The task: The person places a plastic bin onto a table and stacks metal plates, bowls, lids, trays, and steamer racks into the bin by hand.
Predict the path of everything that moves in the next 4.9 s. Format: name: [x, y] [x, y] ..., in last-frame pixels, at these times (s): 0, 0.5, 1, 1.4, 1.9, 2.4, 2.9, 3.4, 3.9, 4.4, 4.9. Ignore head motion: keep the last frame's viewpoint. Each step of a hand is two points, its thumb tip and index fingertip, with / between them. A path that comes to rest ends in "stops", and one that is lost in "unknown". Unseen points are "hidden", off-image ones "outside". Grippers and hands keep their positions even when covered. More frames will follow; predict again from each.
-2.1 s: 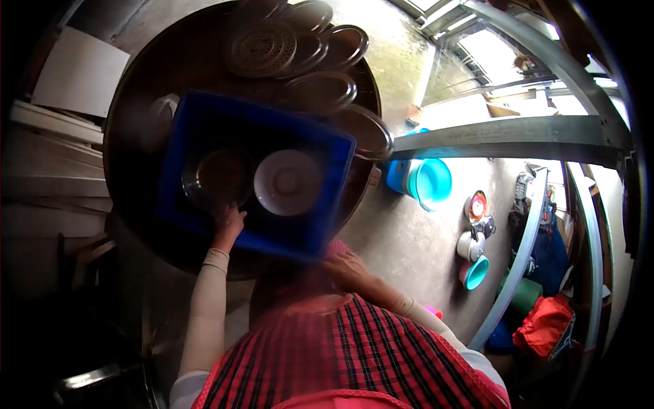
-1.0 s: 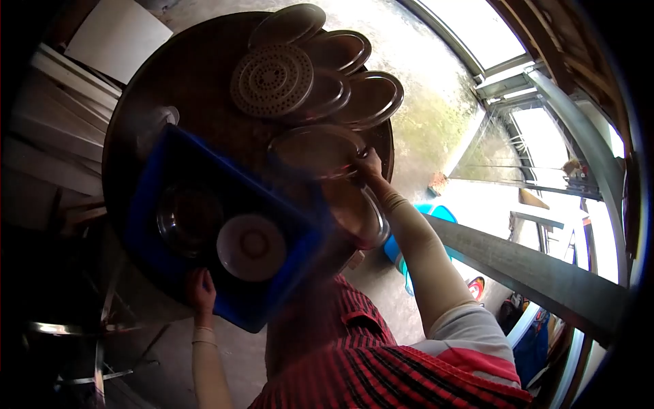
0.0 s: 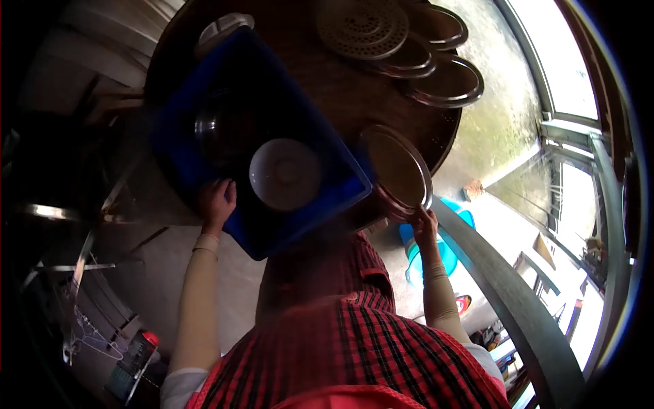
oval steel tray: [395, 169] [400, 180] [412, 178] [268, 166] [281, 133] [282, 136] [279, 145] [272, 133] [279, 142] [287, 152] [282, 153]
oval steel tray: [394, 178] [400, 187] [419, 181] [272, 164] [283, 130] [285, 134] [280, 142] [272, 130] [280, 139] [289, 150] [286, 150]
oval steel tray: [441, 80] [441, 80] [441, 80] [441, 80] [441, 80] [441, 80] [455, 88] [316, 178] [284, 162] [283, 153] [281, 152]
left hand: [233, 182]/[230, 181] [236, 186]/[231, 185] [264, 183]/[267, 177] [264, 185]/[266, 180] [273, 143]/[277, 144] [300, 159]/[299, 157] [300, 166]/[307, 164] [302, 169]/[294, 156] [248, 172]/[260, 160] [286, 153]/[278, 145] [289, 158]/[281, 154]
right hand: [413, 211]/[415, 208] [420, 220]/[419, 210] [421, 252]/[431, 239] [311, 203]/[304, 206] [306, 153]/[308, 147] [440, 130]/[441, 132] [473, 106]/[475, 97] [342, 129]/[332, 110] [283, 115]/[282, 116] [391, 78]/[391, 75] [391, 36]/[393, 36]

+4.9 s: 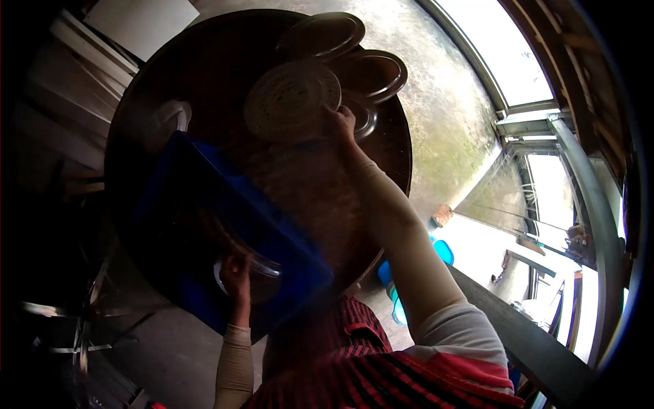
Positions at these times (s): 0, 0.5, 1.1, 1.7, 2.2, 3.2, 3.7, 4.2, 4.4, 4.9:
oval steel tray: [238, 253] [237, 251] [240, 254] [235, 247] [229, 240] [225, 231] [223, 232] hidden hidden hidden
oval steel tray: [342, 118] [342, 118] [332, 113] [357, 125] [368, 85] [316, 45] [314, 71] [217, 250] [227, 254] [241, 257]
oval steel tray: [366, 77] [366, 77] [366, 77] [366, 77] [371, 77] [321, 42] [321, 68] [228, 243] [236, 247] [257, 245]
oval steel tray: [321, 38] [321, 38] [321, 38] [321, 38] [321, 38] [318, 40] [322, 66] [236, 238] [242, 242] [263, 241]
round perforated steamer rack: [293, 101] [361, 218] [349, 207] stops
left hand: [247, 257]/[240, 252] [247, 256]/[241, 252] [246, 260]/[240, 251] [254, 249]/[249, 243] [232, 251]/[214, 245] [237, 252]/[218, 247] [232, 244]/[214, 240] [232, 252]/[232, 251] [234, 258]/[233, 254] [242, 263]/[236, 253]
right hand: [325, 105]/[328, 102] [397, 219]/[397, 213] [366, 121]/[378, 114] [390, 130]/[395, 122] [411, 83]/[411, 86] [345, 36]/[347, 36] [361, 68]/[360, 65] [309, 286]/[302, 267] [287, 291]/[281, 290] [275, 299]/[280, 284]

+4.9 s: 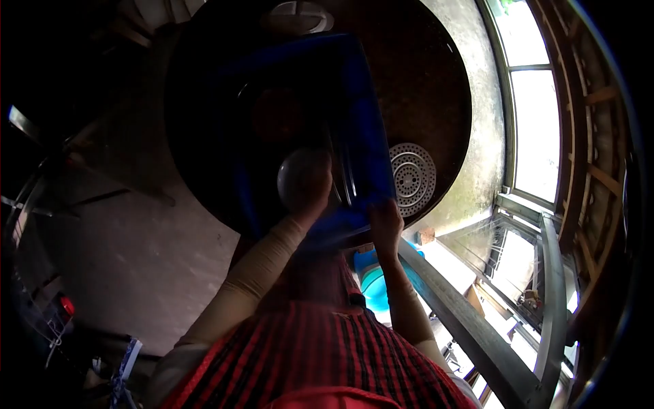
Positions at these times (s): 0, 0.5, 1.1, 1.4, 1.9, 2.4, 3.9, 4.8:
round perforated steamer rack: [406, 179] [406, 179] [406, 179] [406, 179] [403, 180] [418, 184] [332, 222] [330, 216]
left hand: [331, 170]/[327, 159] [359, 142]/[338, 120] [347, 139]/[328, 115] [330, 142]/[320, 122] [270, 209]/[268, 199] [281, 226]/[279, 216] [233, 29]/[239, 29] [272, 31]/[281, 23]
right hand: [361, 214]/[369, 202] [350, 177]/[362, 156] [346, 202]/[358, 184] [395, 222]/[401, 214] [393, 205]/[384, 200] [411, 211]/[405, 200] [326, 257]/[323, 252] [325, 255]/[322, 251]

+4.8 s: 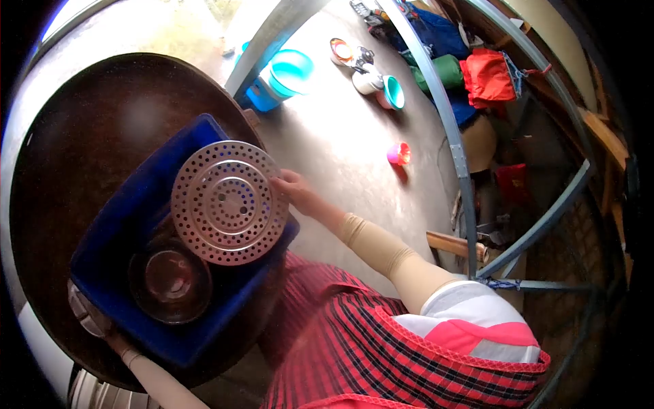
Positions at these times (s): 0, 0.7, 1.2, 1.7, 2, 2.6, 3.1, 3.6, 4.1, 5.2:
round perforated steamer rack: [230, 202] [229, 203] [232, 200] [234, 198] [235, 196] [300, 214] [304, 213] [304, 213] [290, 219] [182, 284]
white divided plastic lid: [88, 310] [87, 309] [95, 314] [118, 398] [146, 396] [134, 304] [132, 274] [132, 252] [127, 260] [127, 258]
left hand: [113, 324]/[102, 320] [103, 325]/[99, 321] [107, 330]/[107, 325] outside [167, 402]/[145, 397] [122, 316]/[114, 309] [126, 272]/[123, 285] [122, 270]/[129, 263] [123, 265]/[138, 262] [153, 325]/[145, 320]
right hand: [272, 178]/[268, 181] [271, 178]/[265, 179] [276, 177]/[273, 180] [277, 173]/[272, 176] [285, 166]/[278, 167] [345, 188]/[337, 189] [349, 191]/[341, 189] [349, 192]/[341, 189] [339, 190]/[329, 187] [216, 270]/[209, 257]

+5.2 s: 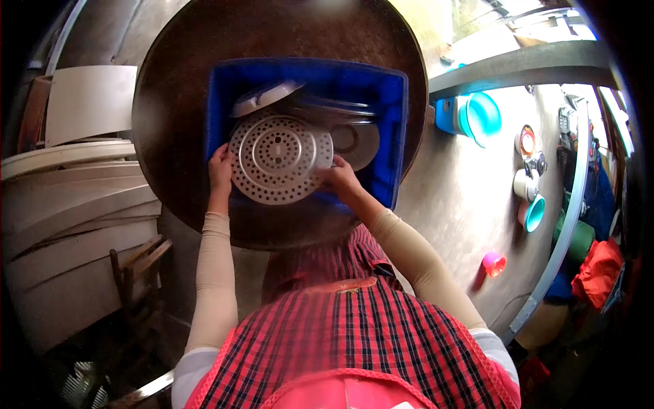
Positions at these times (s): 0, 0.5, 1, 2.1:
round perforated steamer rack: [279, 155] [272, 157] [271, 161] [339, 177]
left hand: [230, 151]/[228, 144] [232, 151]/[219, 144] [231, 174]/[221, 162] [299, 193]/[292, 165]
right hand: [316, 166]/[319, 156] [304, 163]/[305, 158] [310, 146]/[307, 145] [383, 188]/[388, 158]

